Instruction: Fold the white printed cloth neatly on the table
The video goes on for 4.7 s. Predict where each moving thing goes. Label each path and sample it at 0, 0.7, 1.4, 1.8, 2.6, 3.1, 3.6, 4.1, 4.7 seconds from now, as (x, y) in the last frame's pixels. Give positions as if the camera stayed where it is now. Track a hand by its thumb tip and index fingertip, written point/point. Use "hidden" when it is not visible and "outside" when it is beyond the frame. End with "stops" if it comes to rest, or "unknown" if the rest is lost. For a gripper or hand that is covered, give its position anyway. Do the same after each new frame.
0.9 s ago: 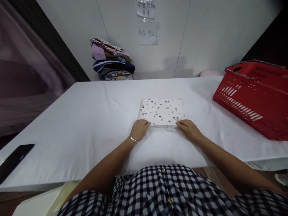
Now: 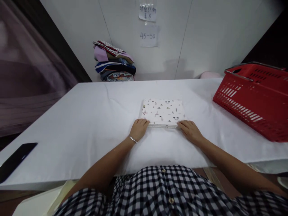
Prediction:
left hand: (146, 125)/(150, 123) (151, 128)/(154, 126) (146, 123)/(144, 123) (146, 122)/(144, 123) (146, 113)/(144, 117) (145, 114)/(142, 116) (149, 119)/(147, 122) (143, 117)/(146, 112) (144, 120)/(148, 119)
right hand: (182, 129)/(177, 124) (175, 128)/(171, 123) (153, 131)/(149, 128) (154, 132)/(149, 128) (154, 131)/(149, 129) (174, 120)/(173, 118) (184, 112)/(184, 107) (162, 134)/(160, 130) (174, 133)/(170, 130)

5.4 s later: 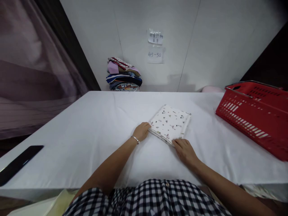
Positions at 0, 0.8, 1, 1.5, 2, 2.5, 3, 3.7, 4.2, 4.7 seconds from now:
left hand: (147, 131)/(152, 128) (158, 137)/(158, 136) (159, 137)/(158, 135) (157, 138)/(158, 135) (166, 143)/(165, 141) (166, 143)/(167, 141) (158, 124)/(158, 119) (151, 122)/(149, 118) (150, 129)/(149, 124) (151, 129)/(150, 124)
right hand: (178, 146)/(172, 141) (181, 138)/(176, 136) (179, 139)/(176, 137) (179, 140)/(175, 135) (185, 135)/(179, 131) (172, 140)/(168, 137) (176, 147)/(169, 144) (188, 138)/(183, 139) (187, 135)/(183, 133) (182, 134)/(179, 131)

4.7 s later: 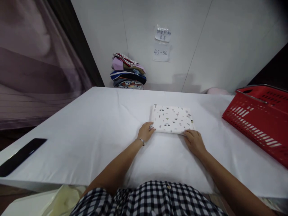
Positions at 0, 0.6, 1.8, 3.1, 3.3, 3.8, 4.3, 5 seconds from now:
left hand: (154, 129)/(153, 124) (154, 129)/(153, 124) (152, 129)/(152, 125) (156, 129)/(154, 127) (156, 130)/(154, 128) (161, 134)/(158, 133) (159, 129)/(158, 124) (155, 126)/(152, 128)
right hand: (186, 137)/(183, 133) (183, 134)/(180, 132) (192, 133)/(193, 129) (182, 138)/(178, 133) (180, 139)/(175, 134) (176, 145)/(170, 140) (169, 147)/(164, 141) (173, 146)/(168, 144)

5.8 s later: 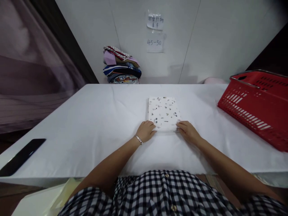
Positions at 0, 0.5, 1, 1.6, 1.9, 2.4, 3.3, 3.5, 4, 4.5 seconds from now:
left hand: (156, 131)/(156, 129) (157, 130)/(157, 129) (153, 131)/(154, 129) (151, 111)/(149, 113) (150, 111)/(148, 114) (151, 99)/(149, 103) (147, 100)/(146, 102) (149, 102)/(147, 104) (148, 109)/(147, 111) (151, 116)/(148, 119)
right hand: (179, 128)/(175, 125) (179, 129)/(175, 127) (179, 131)/(175, 126) (170, 131)/(166, 126) stops

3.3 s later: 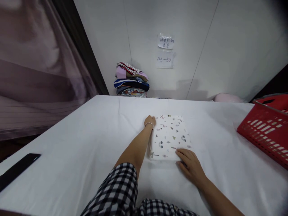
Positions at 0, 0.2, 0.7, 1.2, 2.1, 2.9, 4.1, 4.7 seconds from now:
folded white printed cloth: (170, 136) (170, 136) (170, 137) (171, 138) (170, 141) (170, 140) (169, 139) (178, 144)
left hand: (154, 117)/(152, 119) (155, 119)/(153, 121) (154, 128)/(152, 130) (156, 138)/(153, 142) (158, 151)/(152, 155) (154, 152)/(152, 158) (154, 138)/(151, 140) (154, 139)/(153, 141)
right hand: (180, 162)/(176, 153) (180, 162)/(176, 153) (181, 163)/(176, 154) (181, 164)/(176, 155) (182, 163)/(181, 153) (187, 154)/(188, 145) (188, 152)/(189, 144) (183, 156)/(180, 148)

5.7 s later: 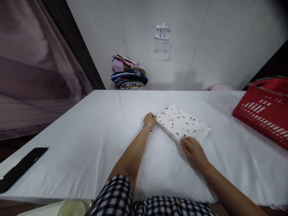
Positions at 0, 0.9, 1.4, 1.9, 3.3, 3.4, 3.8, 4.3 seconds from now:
left hand: (155, 116)/(154, 118) (159, 127)/(160, 125) (161, 131)/(166, 129) (160, 130)/(163, 129) (156, 132)/(160, 129) stops
right hand: (183, 144)/(179, 141) (195, 141)/(191, 138) (188, 136)/(184, 134) (188, 136)/(185, 136) (208, 147)/(204, 140) (208, 146)/(204, 139) (207, 145)/(204, 140) (176, 136)/(173, 133)

